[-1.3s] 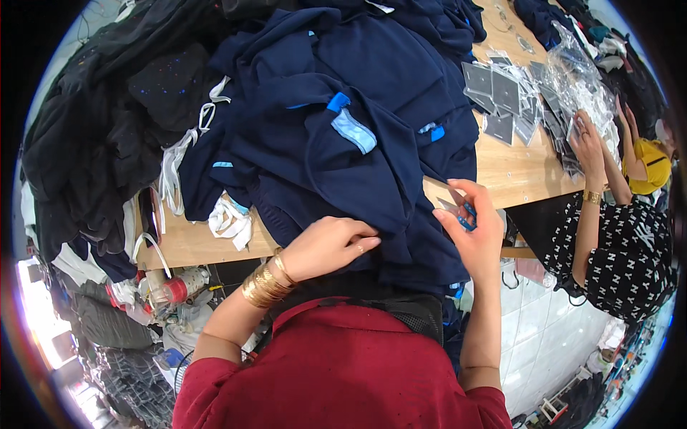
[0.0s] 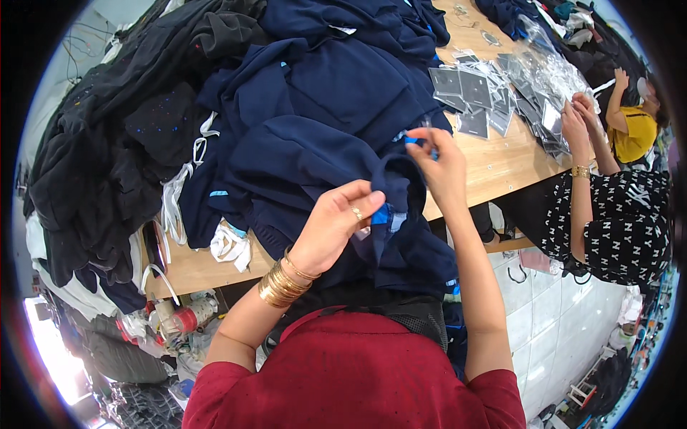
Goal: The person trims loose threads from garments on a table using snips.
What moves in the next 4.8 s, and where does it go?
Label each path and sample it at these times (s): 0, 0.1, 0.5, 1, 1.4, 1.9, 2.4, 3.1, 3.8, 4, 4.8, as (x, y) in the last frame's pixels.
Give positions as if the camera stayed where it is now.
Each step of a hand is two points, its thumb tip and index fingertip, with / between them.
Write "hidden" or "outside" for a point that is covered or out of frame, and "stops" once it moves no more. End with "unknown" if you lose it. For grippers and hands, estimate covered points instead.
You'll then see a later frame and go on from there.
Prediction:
navy sweatshirt with bright blue trim: (338, 193) (330, 192) (324, 189) (329, 190) (332, 192) (333, 193) (332, 193) (332, 194) (334, 196) (330, 196) (328, 199)
blue-handled thread snips: (421, 144) (449, 162) (444, 232) (419, 215) (418, 215) (451, 203) (475, 208) (467, 207) (427, 205) (433, 200) (434, 198)
left hand: (378, 198)/(381, 204) (363, 193)/(367, 195) (365, 193)/(371, 189) (374, 196)/(376, 191) (379, 197)/(377, 194) (376, 197)/(378, 192) (375, 194)/(372, 195) (375, 194)/(371, 198) (389, 213)/(384, 193) (388, 227)/(378, 189) (388, 231)/(373, 186)
right hand: (412, 145)/(414, 139) (427, 155)/(429, 149) (413, 218)/(417, 198) (402, 220)/(421, 205) (403, 218)/(423, 205) (425, 208)/(437, 194) (443, 198)/(447, 197) (446, 202)/(445, 205) (398, 212)/(405, 207) (400, 210)/(410, 213) (400, 223)/(410, 217)

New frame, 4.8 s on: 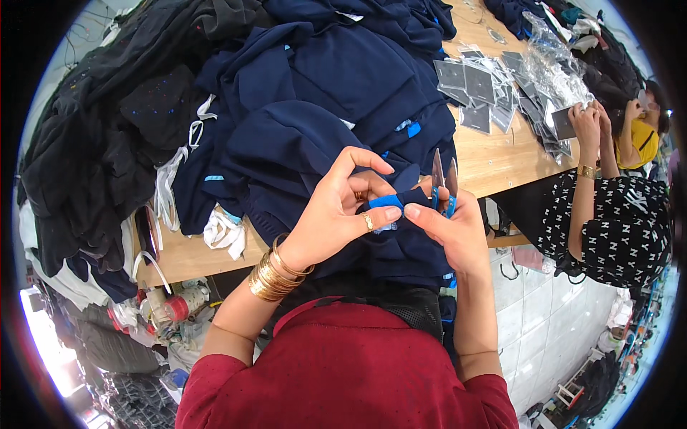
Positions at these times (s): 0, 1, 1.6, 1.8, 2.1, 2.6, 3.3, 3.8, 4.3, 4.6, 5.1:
navy sweatshirt with bright blue trim: (335, 182) (333, 179) (314, 206) (307, 223) (291, 185) (320, 192) (331, 202) (327, 204) (333, 197) (325, 198) (327, 201)
blue-handled thread snips: (443, 187) (432, 187) (427, 171) (418, 162) (436, 70) (441, 88) (450, 125) (436, 152) (406, 180) (408, 179) (410, 184)
left hand: (396, 218)/(383, 171) (395, 207)/(399, 180) (366, 184)/(369, 169) (333, 158)/(337, 159) (238, 51)/(246, 55) (281, 117)/(288, 110) (325, 148)/(332, 137) (349, 178)/(352, 166) (369, 189)/(370, 177) (370, 193)/(366, 181) (368, 198)/(367, 183)
right hand: (408, 210)/(417, 205) (404, 197)/(404, 182) (395, 185)/(395, 174) (385, 185)/(384, 179) (385, 105)/(391, 97) (395, 112)/(399, 107) (408, 143)/(409, 147) (405, 170)/(401, 157) (377, 193)/(382, 185) (379, 195)/(385, 187) (382, 197)/(387, 190)

